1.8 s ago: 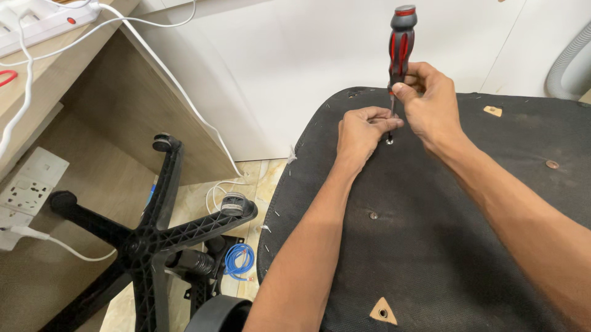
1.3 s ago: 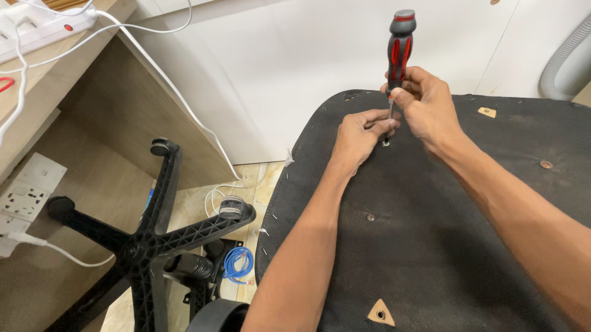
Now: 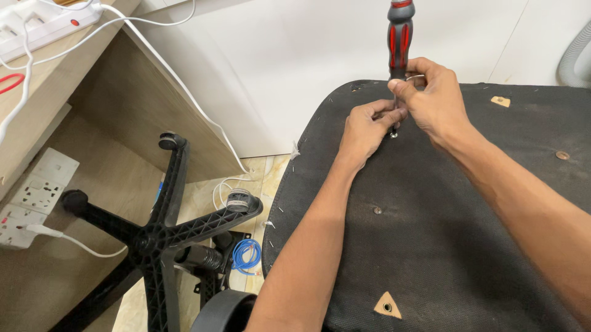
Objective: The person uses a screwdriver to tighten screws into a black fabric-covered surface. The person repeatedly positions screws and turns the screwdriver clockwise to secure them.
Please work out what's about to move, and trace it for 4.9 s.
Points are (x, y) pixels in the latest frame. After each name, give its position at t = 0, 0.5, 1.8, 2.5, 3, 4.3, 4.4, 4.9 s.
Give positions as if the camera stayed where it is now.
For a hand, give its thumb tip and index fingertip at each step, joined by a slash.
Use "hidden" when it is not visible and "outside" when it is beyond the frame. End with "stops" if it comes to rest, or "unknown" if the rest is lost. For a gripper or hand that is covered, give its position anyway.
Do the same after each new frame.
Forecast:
left hand: (403, 112)/(403, 111) (404, 115)/(398, 113) (401, 113)/(402, 108) (402, 113)/(398, 109) (399, 112)/(401, 105) (405, 110)/(399, 108) (406, 100)/(411, 97) (403, 104)/(407, 105)
right hand: (394, 85)/(395, 75) (394, 83)/(393, 71) (393, 87)/(396, 76) (396, 84)/(392, 72) (391, 84)/(394, 75) (391, 80)/(401, 59) (399, 78)/(398, 68) (395, 77)/(398, 71)

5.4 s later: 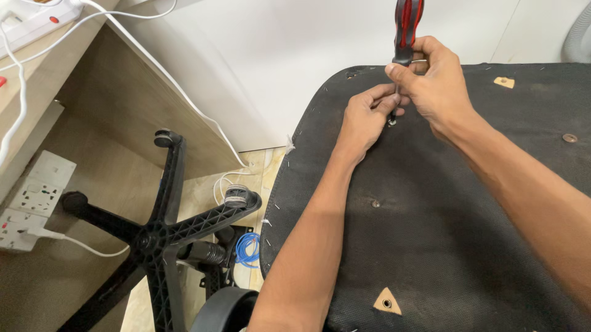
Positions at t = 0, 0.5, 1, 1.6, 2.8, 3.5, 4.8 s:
left hand: (396, 97)/(403, 86) (394, 101)/(400, 94) (398, 102)/(401, 96) (401, 100)/(405, 96) (408, 98)/(405, 101) (400, 94)/(406, 92) (401, 100)/(402, 97)

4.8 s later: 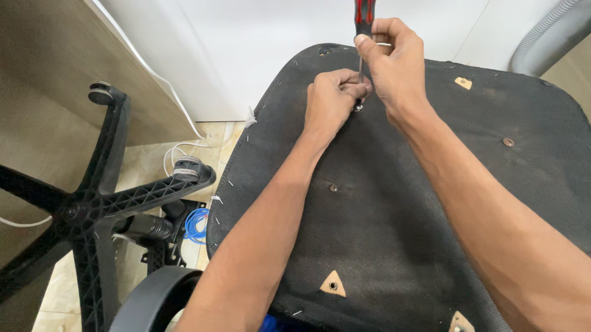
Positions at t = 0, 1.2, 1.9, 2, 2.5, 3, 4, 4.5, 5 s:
red and black screwdriver: (364, 28) (359, 30) (365, 32) (366, 32) (364, 29) (372, 24) (386, 23) (388, 17) (393, 14)
small metal screw: (358, 107) (358, 107) (359, 108) (359, 108) (357, 106) (359, 104) (361, 102) (365, 96) (371, 99)
left hand: (365, 87)/(366, 84) (366, 86)/(361, 89) (371, 81)/(369, 86) (369, 82)/(368, 84) (367, 75)/(369, 85) (367, 81)/(374, 82) (372, 78)/(378, 78) (378, 74)/(381, 78) (384, 75)/(386, 75)
right hand: (360, 40)/(364, 31) (350, 45)/(355, 35) (366, 46)/(360, 36) (358, 42)/(367, 32) (361, 39)/(360, 34) (366, 39)/(366, 36) (379, 35)/(378, 33) (380, 30)/(381, 23) (385, 22)/(381, 15)

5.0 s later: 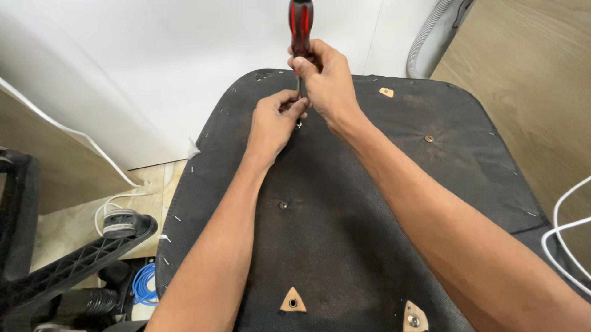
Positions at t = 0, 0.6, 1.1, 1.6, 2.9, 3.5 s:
right hand: (294, 57)/(290, 51) (292, 64)/(292, 58) (291, 68)/(295, 61) (289, 63)/(293, 64) (287, 62)/(292, 56) (294, 63)/(295, 57)

